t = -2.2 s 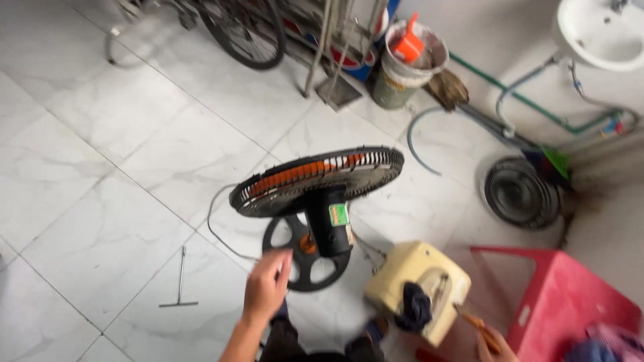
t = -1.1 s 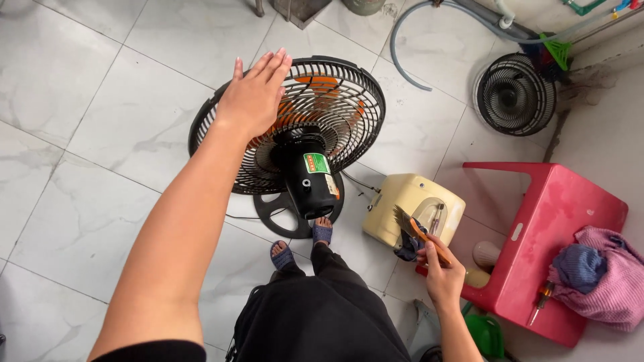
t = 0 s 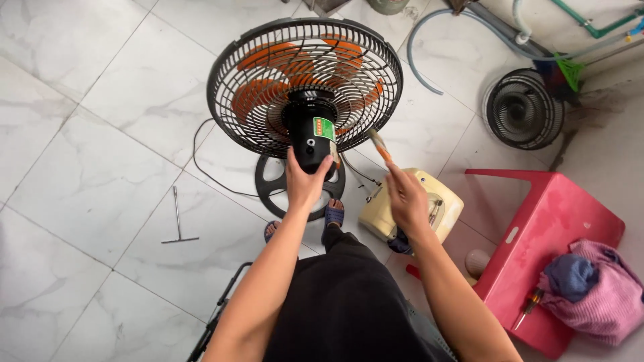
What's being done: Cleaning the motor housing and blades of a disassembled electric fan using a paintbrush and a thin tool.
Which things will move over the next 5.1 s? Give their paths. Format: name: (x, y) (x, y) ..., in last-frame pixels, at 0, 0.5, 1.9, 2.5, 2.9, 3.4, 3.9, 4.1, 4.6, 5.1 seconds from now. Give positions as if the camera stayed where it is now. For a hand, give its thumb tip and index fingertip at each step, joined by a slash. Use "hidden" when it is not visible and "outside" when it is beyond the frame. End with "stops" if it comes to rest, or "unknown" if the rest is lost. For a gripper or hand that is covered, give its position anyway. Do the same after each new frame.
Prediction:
paintbrush with orange handle: (384, 154) (361, 124) (364, 104) (368, 101) (360, 99) (383, 98) (353, 104) (374, 84) (347, 98) (347, 94)
right hand: (388, 175)/(388, 162) (371, 147)/(375, 127) (367, 129)/(365, 118) (367, 128)/(371, 115) (364, 128)/(367, 113) (384, 125)/(389, 108) (358, 132)/(359, 116) (373, 114)/(378, 95) (351, 124)/(354, 108) (353, 123)/(354, 107)

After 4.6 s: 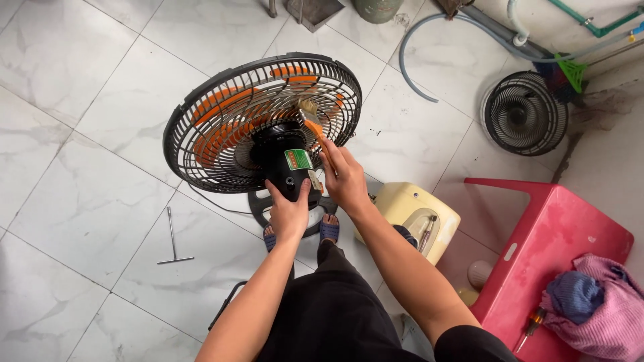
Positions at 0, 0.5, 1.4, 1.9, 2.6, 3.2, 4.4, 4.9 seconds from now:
black pedestal fan with orange blades: (276, 140) (277, 141) (275, 141) (276, 143) (269, 150) (269, 157) (265, 162) (267, 162)
paintbrush with orange handle: (315, 129) (314, 126) (302, 129) (287, 120) (259, 132) (221, 145) (208, 175) (216, 154)
left hand: (306, 181)/(268, 183) (307, 181)/(268, 183) (307, 181)/(268, 181) (308, 181)/(270, 179) (309, 184)/(274, 177) (313, 180)/(274, 175) (305, 171)/(284, 176) (306, 163)/(278, 173)
right hand: (321, 155)/(322, 139) (322, 154)/(321, 138) (313, 155)/(307, 140) (304, 152)/(293, 135) (284, 155)/(270, 144) (234, 155)/(230, 153) (228, 180)/(233, 181) (238, 162)/(235, 150)

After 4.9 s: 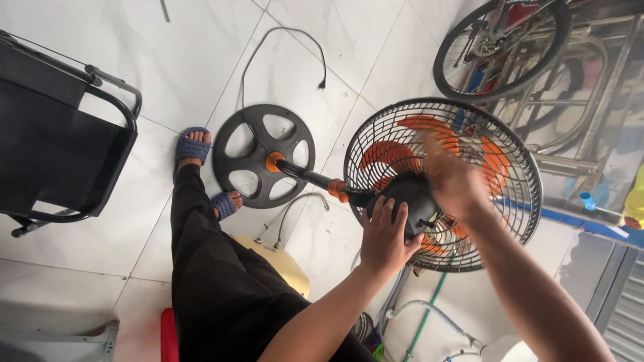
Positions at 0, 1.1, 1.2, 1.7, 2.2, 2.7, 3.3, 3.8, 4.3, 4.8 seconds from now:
paintbrush with orange handle: (427, 144) hidden hidden hidden (381, 170) (377, 172) hidden hidden (383, 172) (391, 159)
left hand: (421, 237)/(404, 206) (425, 227)/(415, 199) (424, 226)/(414, 198) (426, 224)/(416, 195) (427, 219)/(418, 189) (427, 218)/(417, 190) (427, 220)/(419, 192) (427, 222)/(418, 193) (422, 222)/(412, 195) (415, 231)/(404, 200)
right hand: (421, 168)/(428, 164) (399, 168)/(399, 166) (393, 142)/(393, 145) (371, 161)/(381, 166) (370, 164)/(380, 164) (368, 167)/(378, 170) (359, 125)/(363, 128) (356, 158)/(367, 157) (378, 163)/(387, 168) (388, 164)/(388, 166)

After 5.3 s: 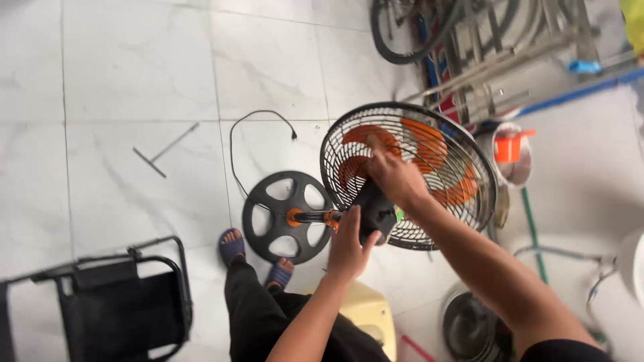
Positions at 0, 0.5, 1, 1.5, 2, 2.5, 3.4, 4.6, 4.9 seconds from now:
black pedestal fan with orange blades: (382, 193) (392, 189) (393, 189) (401, 191) (406, 195) (403, 196) (405, 195) (399, 188) (395, 187)
paintbrush with orange handle: (375, 146) (421, 160) (396, 153) (434, 195) (448, 224) (439, 216) (418, 192) (424, 194) (413, 189)
left hand: (378, 232)/(358, 208) (374, 234)/(377, 210) (351, 233)/(357, 220) (364, 232)/(374, 212) (363, 234)/(375, 211) (359, 233)/(371, 210) (358, 231)/(369, 208) (380, 240)/(373, 212) (383, 242)/(377, 215)
right hand: (369, 168)/(371, 152) (413, 184)/(415, 170) (379, 169)/(387, 165) (406, 204)/(421, 196) (428, 233)/(435, 228) (422, 233)/(431, 226) (405, 211)/(408, 198) (415, 210)/(418, 202) (402, 207)/(404, 201)

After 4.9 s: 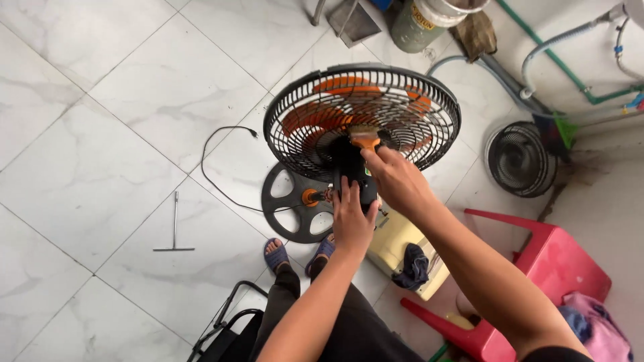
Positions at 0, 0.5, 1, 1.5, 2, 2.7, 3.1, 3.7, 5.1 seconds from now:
black pedestal fan with orange blades: (352, 146) (354, 145) (364, 147) (367, 143) (379, 146) (381, 147) (379, 148) (381, 146) (375, 142)
paintbrush with orange handle: (366, 143) (374, 141) (406, 162) (388, 167) (396, 172) (424, 168) (400, 165) (400, 161) (412, 145)
left hand: (376, 202)/(356, 182) (377, 201)/(357, 180) (374, 202)/(349, 181) (373, 201)/(342, 164) (382, 202)/(348, 168) (392, 199)/(354, 173) (396, 197)/(355, 175) (391, 202)/(364, 163) (384, 201)/(363, 162)
right hand: (368, 168)/(367, 159) (377, 167)/(372, 151) (411, 182)/(411, 168) (385, 191)/(389, 174) (388, 192)/(395, 178) (416, 186)/(423, 178) (397, 177)/(400, 170) (398, 178)/(402, 165) (406, 169)/(411, 156)

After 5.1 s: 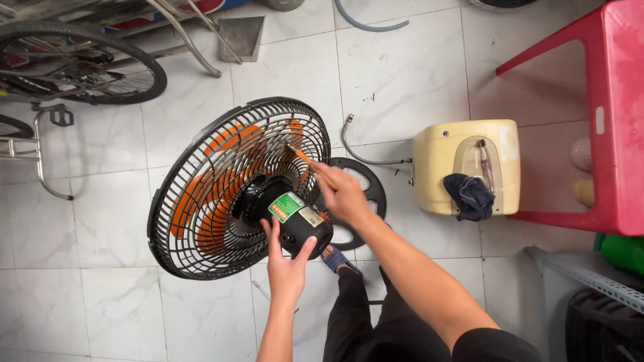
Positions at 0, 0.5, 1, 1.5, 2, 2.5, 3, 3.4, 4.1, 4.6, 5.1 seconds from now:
paintbrush with orange handle: (302, 156) (294, 159) (284, 168) (280, 169) (286, 140) (258, 167) (247, 186) (258, 176) (279, 152) (227, 184) (243, 182)
right hand: (318, 179)/(311, 165) (314, 180)/(306, 171) (306, 189)/(293, 173) (302, 192)/(290, 184) (310, 169)/(298, 156) (288, 189)/(271, 175) (282, 209)/(262, 204) (290, 200)/(270, 191) (300, 170)/(292, 156) (255, 211)/(241, 196) (272, 202)/(261, 191)

